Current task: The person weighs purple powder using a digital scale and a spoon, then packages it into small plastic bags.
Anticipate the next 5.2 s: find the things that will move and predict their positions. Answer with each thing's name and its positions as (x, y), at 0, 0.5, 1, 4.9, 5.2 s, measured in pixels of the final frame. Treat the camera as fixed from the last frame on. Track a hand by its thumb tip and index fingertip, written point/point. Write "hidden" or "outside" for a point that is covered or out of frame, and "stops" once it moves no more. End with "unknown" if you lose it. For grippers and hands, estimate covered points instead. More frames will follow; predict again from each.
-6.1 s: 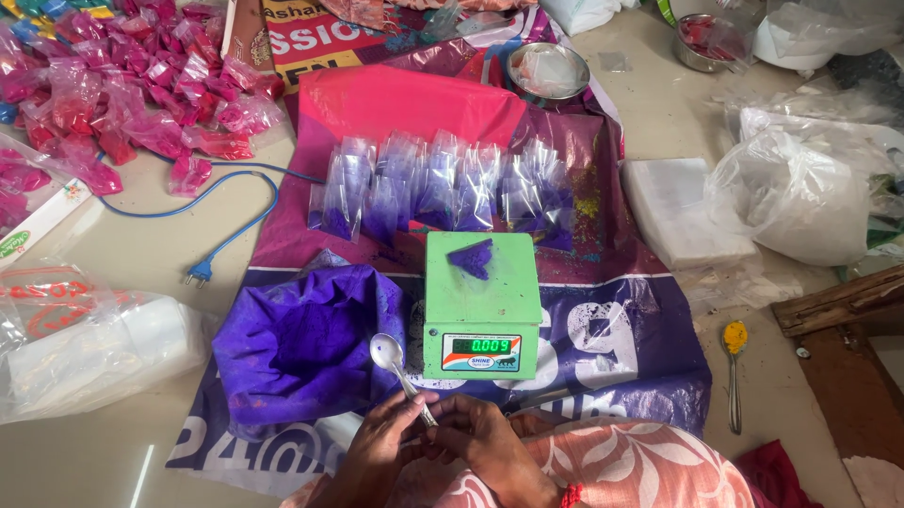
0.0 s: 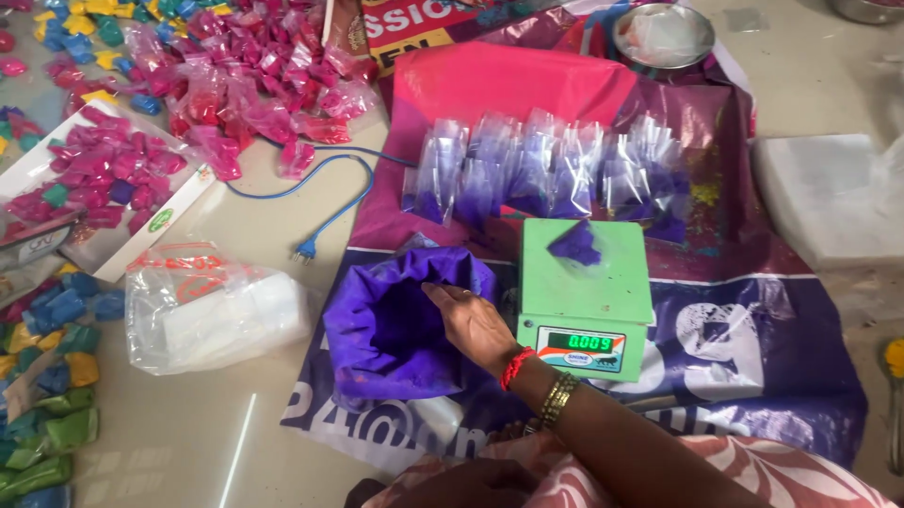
right hand: (452, 314)/(428, 284) (446, 317)/(423, 291) (457, 323)/(442, 306) (680, 311)/(680, 284) (670, 313)/(666, 283)

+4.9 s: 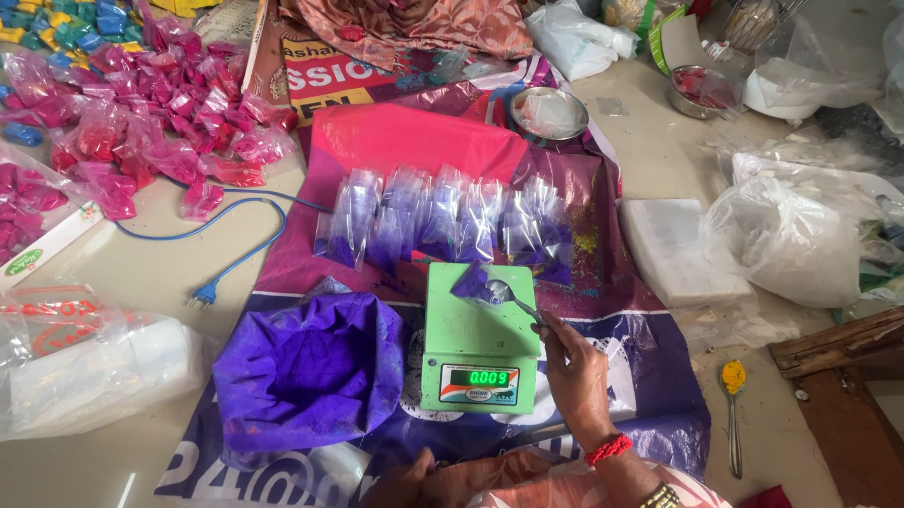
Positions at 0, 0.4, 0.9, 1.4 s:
left hand: (438, 507)/(427, 497) (424, 459)/(416, 455) (418, 442)/(410, 435) (393, 503)/(388, 494)

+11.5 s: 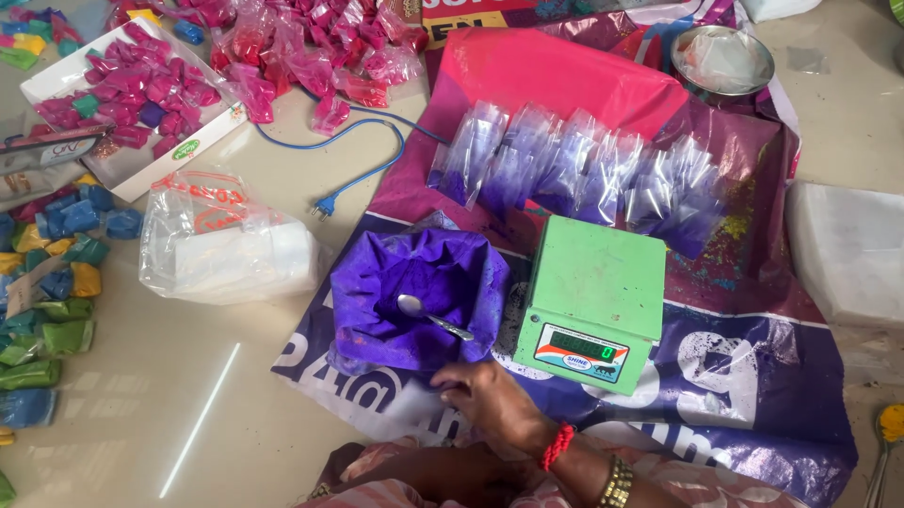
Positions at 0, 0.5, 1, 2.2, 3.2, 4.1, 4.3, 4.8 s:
small empty clear plastic bag: hidden (439, 370) (483, 346) (455, 351) (460, 339) (451, 359) (454, 367) (453, 352)
right hand: (446, 395)/(435, 379) (464, 370)/(462, 361) (475, 355)/(487, 334) (465, 363)/(466, 339) (463, 372)/(461, 342) (465, 383)/(450, 361) (466, 381)/(445, 366) (454, 390)/(443, 367)

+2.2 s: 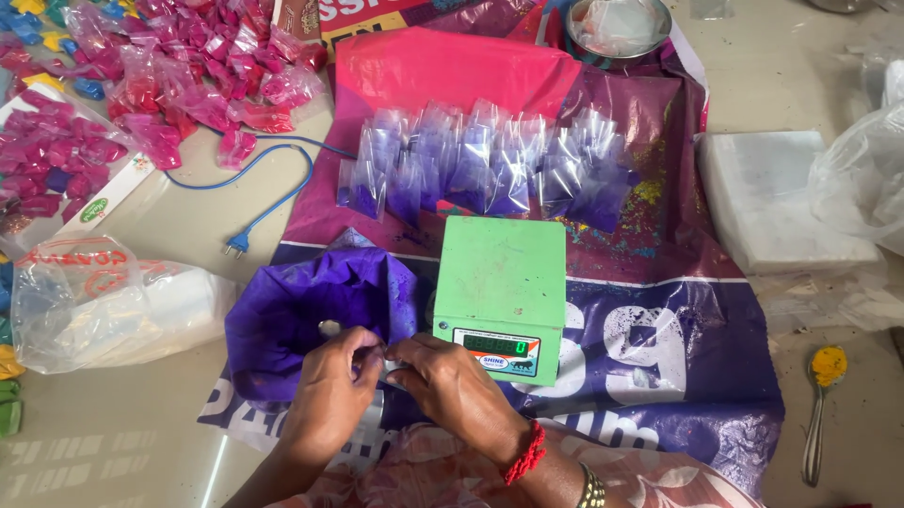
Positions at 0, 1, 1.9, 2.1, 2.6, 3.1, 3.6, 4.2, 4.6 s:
small empty clear plastic bag: (390, 367) (393, 354) (393, 374) (394, 383) (391, 367) (394, 381) (395, 387) (396, 397) (338, 361)
left hand: (382, 356)/(378, 348) (387, 350)/(388, 319) (398, 377)/(396, 340) (415, 403)/(395, 329) (405, 408)/(387, 343) (414, 417)/(388, 352) (403, 409)/(387, 353) (412, 416)/(398, 376) (359, 360)/(342, 347)
right hand: (394, 381)/(393, 356) (401, 387)/(398, 356) (413, 396)/(397, 374) (412, 394)/(390, 381) (389, 409)/(377, 386) (390, 408)/(391, 392) (406, 387)/(396, 383) (397, 404)/(390, 392) (409, 335)/(400, 322)

